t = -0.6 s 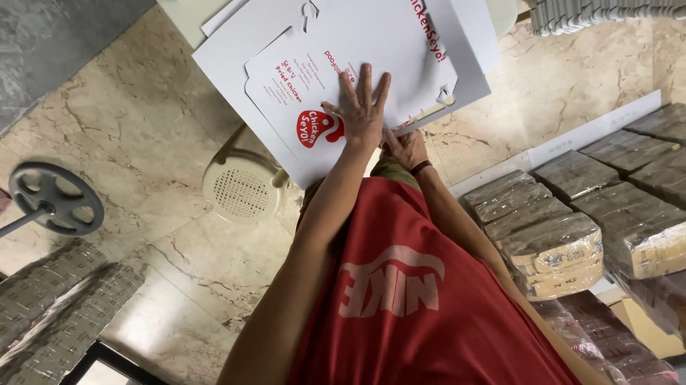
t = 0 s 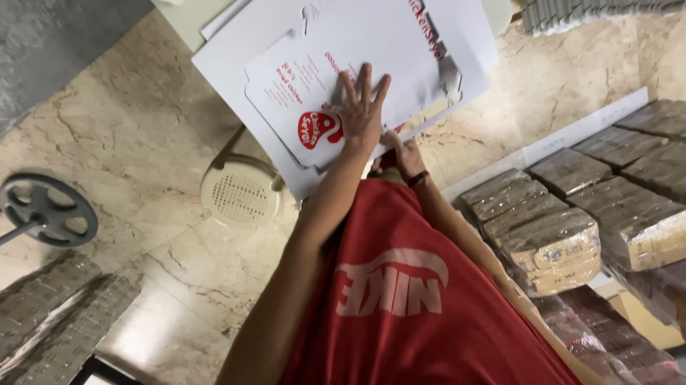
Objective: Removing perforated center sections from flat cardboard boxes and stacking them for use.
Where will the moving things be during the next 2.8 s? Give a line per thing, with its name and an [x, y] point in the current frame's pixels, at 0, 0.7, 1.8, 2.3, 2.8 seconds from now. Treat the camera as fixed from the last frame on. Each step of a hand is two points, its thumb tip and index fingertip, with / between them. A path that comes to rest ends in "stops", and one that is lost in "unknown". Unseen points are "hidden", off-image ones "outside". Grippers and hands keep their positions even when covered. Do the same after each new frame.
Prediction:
white cardboard outer frame: [343, 70] [343, 47] [344, 60] outside outside
left hand: [369, 126]/[387, 79] [299, 164]/[267, 161] [303, 185]/[266, 191] [164, 82]/[89, 97] outside
right hand: [385, 135]/[375, 154] [442, 52]/[461, 34] [453, 15]/outside outside outside

